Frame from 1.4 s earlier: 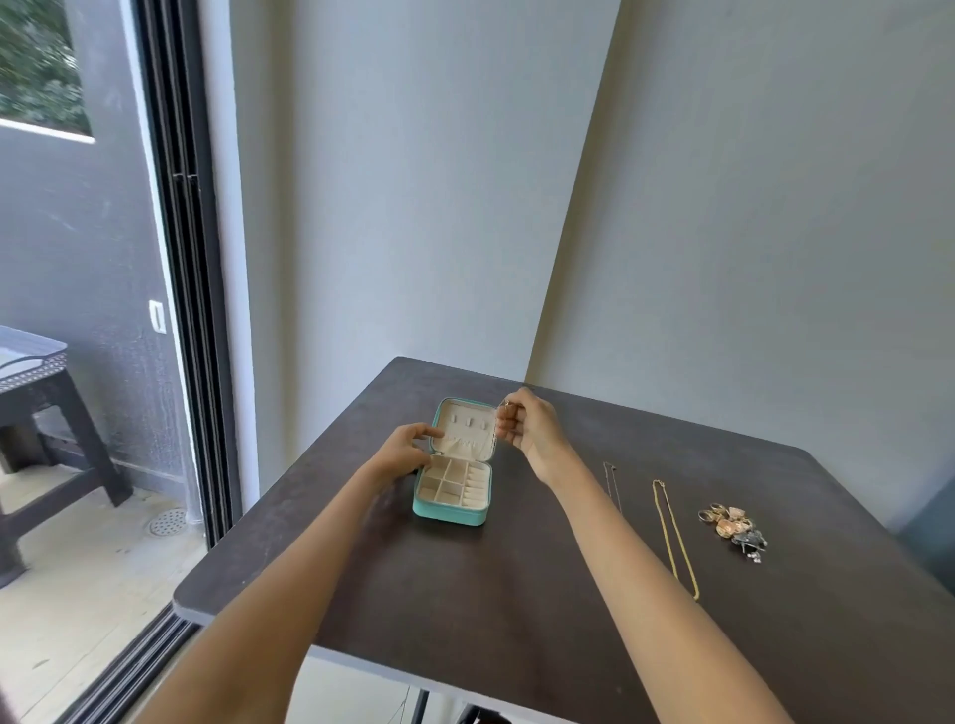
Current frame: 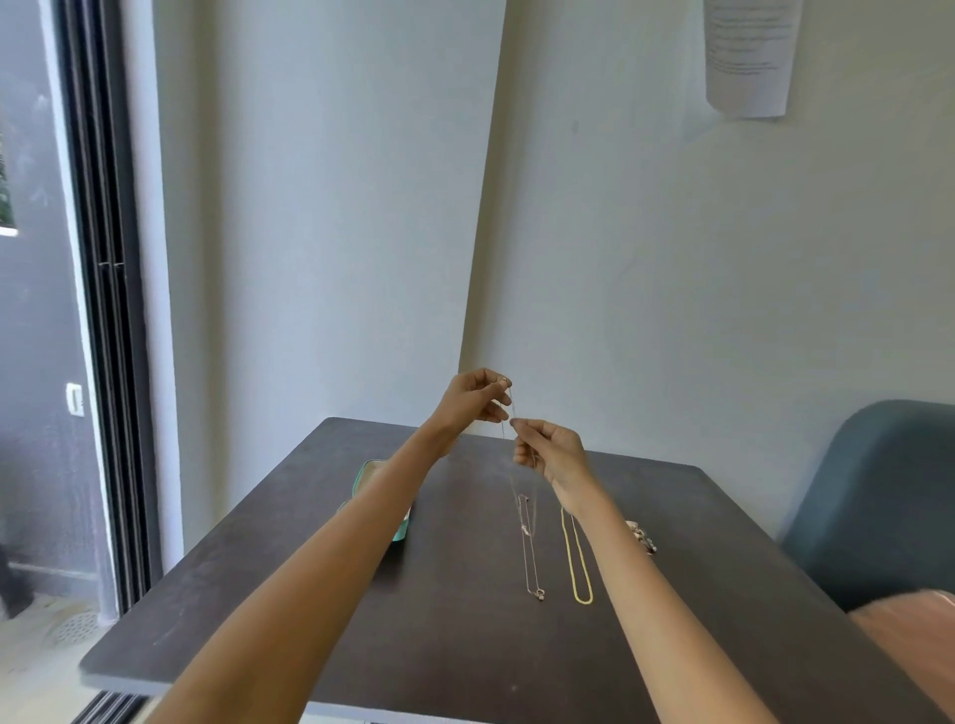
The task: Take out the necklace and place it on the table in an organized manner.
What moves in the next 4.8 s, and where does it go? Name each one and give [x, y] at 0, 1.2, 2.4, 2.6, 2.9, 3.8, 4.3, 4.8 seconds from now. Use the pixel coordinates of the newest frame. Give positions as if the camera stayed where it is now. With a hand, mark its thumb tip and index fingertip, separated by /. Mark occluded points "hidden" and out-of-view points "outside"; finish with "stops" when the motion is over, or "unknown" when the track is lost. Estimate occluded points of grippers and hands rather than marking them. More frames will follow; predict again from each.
thin necklace with gold pendant: [515, 478] [502, 545] [497, 541] stops
left hand: [504, 384]/[509, 391] [481, 478]/[485, 481] [478, 492]/[487, 493] stops
right hand: [513, 430]/[510, 432] [510, 503]/[505, 509] [494, 588]/[513, 578] [493, 586]/[512, 579] [494, 575]/[515, 573] [481, 584]/[500, 587] stops

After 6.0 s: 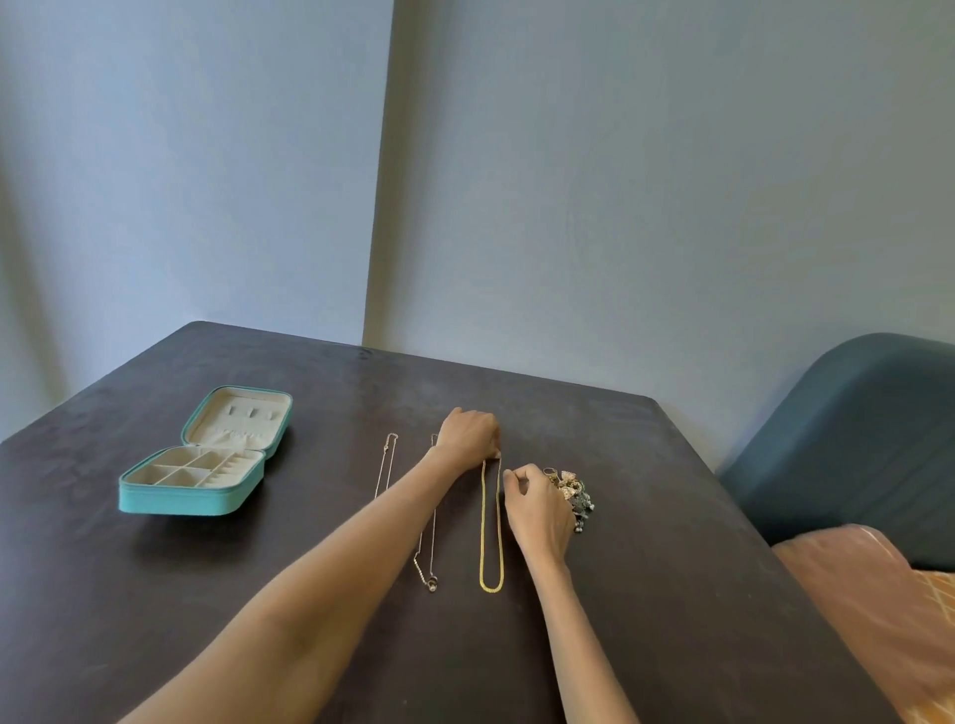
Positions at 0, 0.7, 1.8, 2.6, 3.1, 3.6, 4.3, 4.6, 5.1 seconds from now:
thick gold chain: [491, 522] [452, 558] [361, 580] [330, 498] [343, 537] [334, 532] [362, 494] [373, 495] [352, 475]
left hand: [493, 445]/[493, 443] [496, 417]/[493, 432] [451, 405]/[467, 436] [419, 394]/[435, 406] [450, 443]/[456, 472] [463, 427]/[457, 456] [456, 423]/[454, 449] [459, 443]/[460, 458] [446, 443]/[451, 449]
right hand: [514, 470]/[515, 482] [492, 442]/[483, 457] [441, 408]/[451, 441] [434, 469]/[425, 467] [464, 449]/[469, 437] [455, 461]/[443, 449] [473, 416]/[464, 423] [475, 406]/[472, 425] [458, 413]/[453, 413]

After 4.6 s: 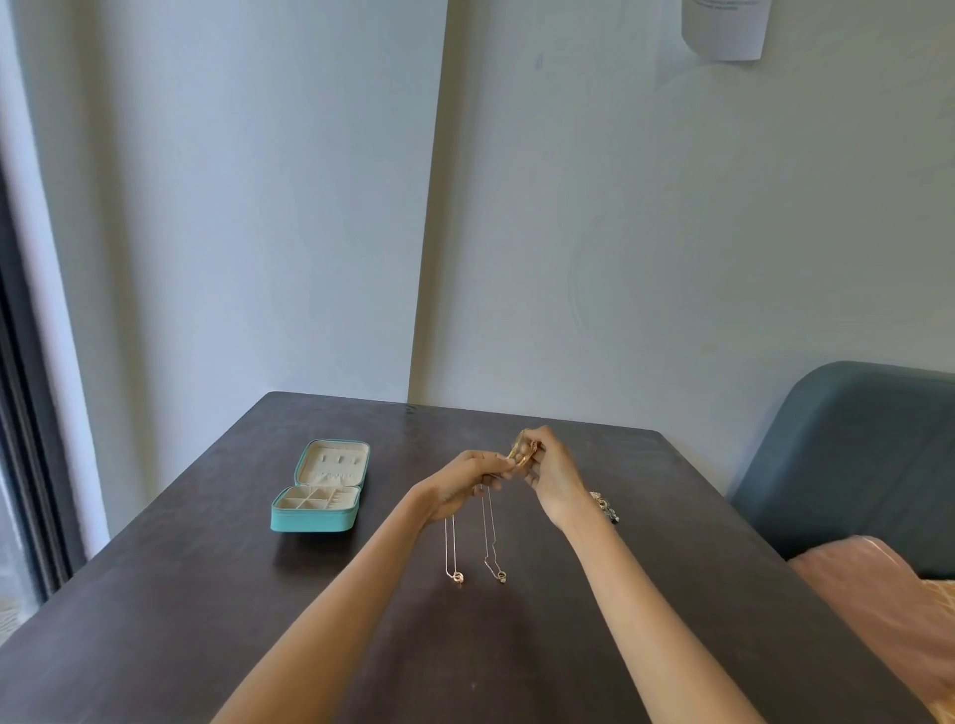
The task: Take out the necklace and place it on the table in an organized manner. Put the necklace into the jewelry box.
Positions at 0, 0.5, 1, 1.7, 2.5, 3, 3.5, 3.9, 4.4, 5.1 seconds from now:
teal jewelry box: [321, 488] [321, 488] [321, 488] [321, 488] [321, 488] [330, 489] [344, 503] [357, 511] stops
thick gold chain: [518, 455] [505, 450] [496, 451] [487, 443] [457, 433] [392, 447] [378, 455] [351, 472] [337, 478] [345, 470]
left hand: [514, 463]/[516, 475] [504, 465]/[508, 469] [493, 465]/[496, 469] [488, 454]/[480, 435] [422, 409]/[414, 402] [305, 462]/[295, 460] [313, 480]/[309, 481] [336, 469]/[336, 478] [331, 472]/[339, 475] [331, 477]/[341, 477]
right hand: [523, 436]/[524, 449] [511, 442]/[509, 441] [501, 428]/[507, 415] [490, 422]/[491, 414] [458, 416]/[465, 400] [397, 433]/[404, 418] [377, 441]/[385, 428] [348, 460]/[358, 448] [340, 460]/[344, 450] [362, 478]/[352, 463]

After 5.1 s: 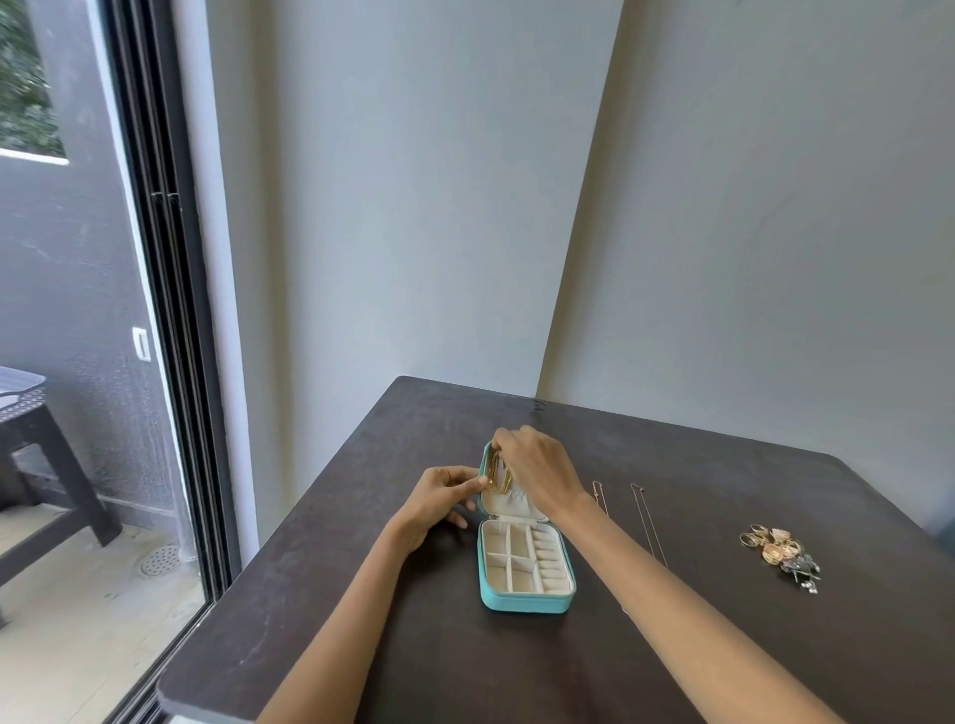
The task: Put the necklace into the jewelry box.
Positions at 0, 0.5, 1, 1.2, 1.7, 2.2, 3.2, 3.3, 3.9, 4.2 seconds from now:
right hand: [515, 483]/[508, 467] [522, 479]/[515, 473] [518, 467]/[513, 460] [527, 457]/[519, 458] [514, 462]/[513, 461] [525, 471]/[517, 470] [517, 462]/[525, 469] [514, 460]/[523, 465] [516, 490]/[520, 497] [524, 501]/[517, 487]

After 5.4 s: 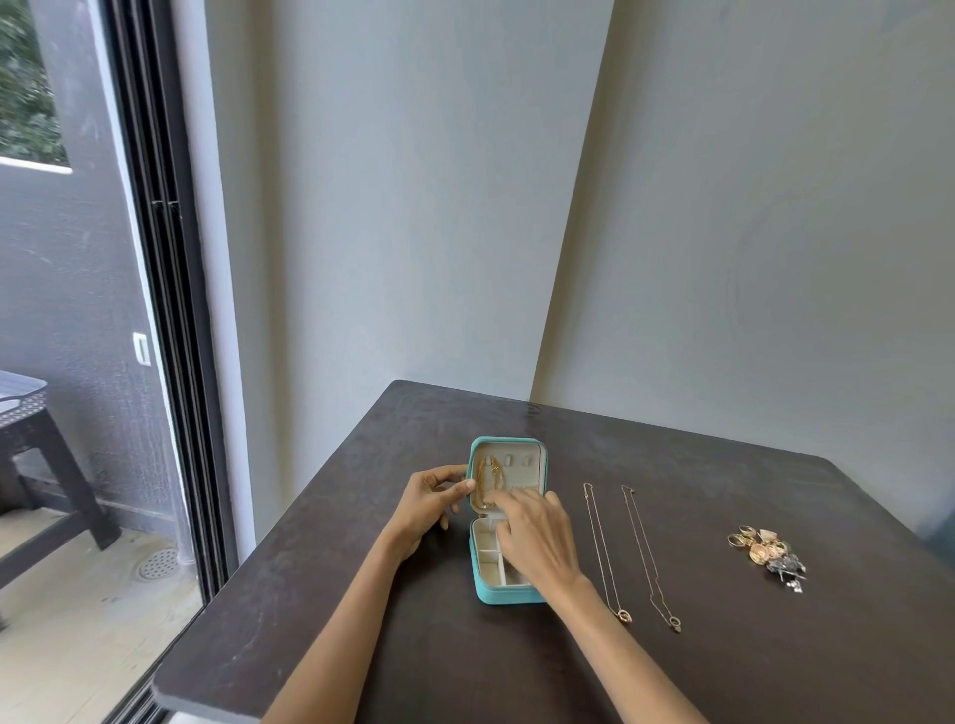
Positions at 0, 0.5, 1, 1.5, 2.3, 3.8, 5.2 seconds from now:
right hand: [506, 536]/[490, 511] [503, 523]/[489, 504] [499, 520]/[485, 505] [499, 476]/[505, 468] [490, 476]/[493, 465] [512, 502]/[491, 490] [508, 517]/[493, 504]

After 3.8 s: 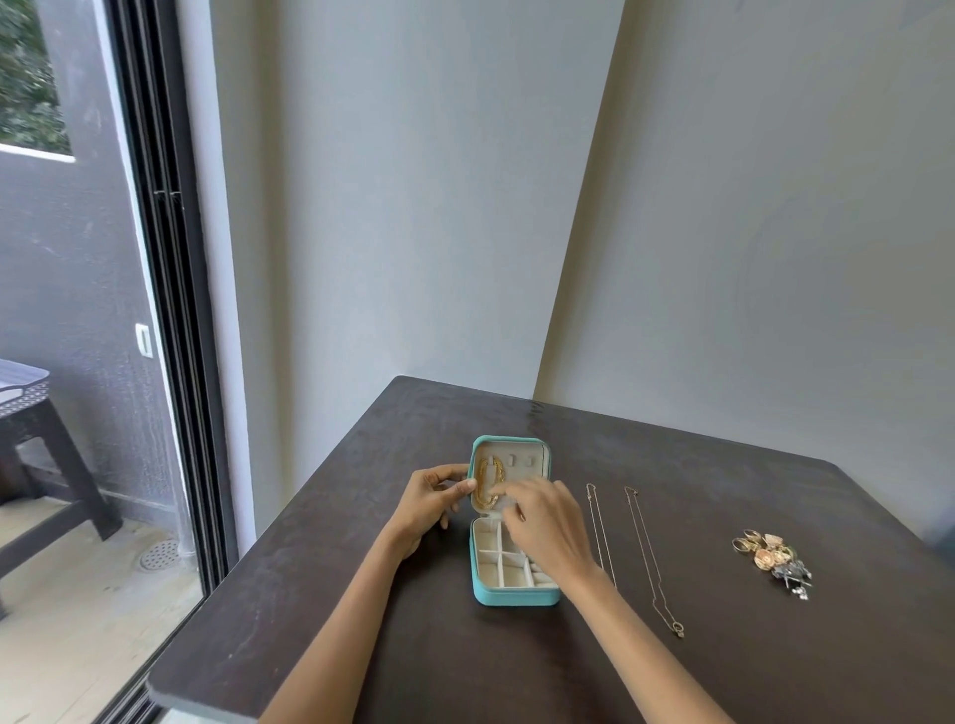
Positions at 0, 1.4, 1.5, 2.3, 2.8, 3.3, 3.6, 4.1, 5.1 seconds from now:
thin necklace with dark pendant: [651, 561] [651, 561] [651, 561] [651, 561] [648, 562] [647, 563] [650, 566] [662, 577] [689, 596]
left hand: [475, 481]/[481, 470] [474, 480]/[481, 472] [473, 479]/[481, 473] [451, 474]/[460, 472] [511, 441]/[522, 438] [604, 482]/[619, 482] [600, 483]/[616, 482] [623, 493]/[636, 487] [635, 423]/[638, 450]
right hand: [514, 502]/[492, 490] [510, 518]/[495, 503] [510, 525]/[496, 516] [551, 530]/[564, 520] [601, 494]/[588, 511] [642, 515]/[644, 527] [648, 503]/[649, 525] [666, 496]/[663, 506] [704, 500]/[692, 486]

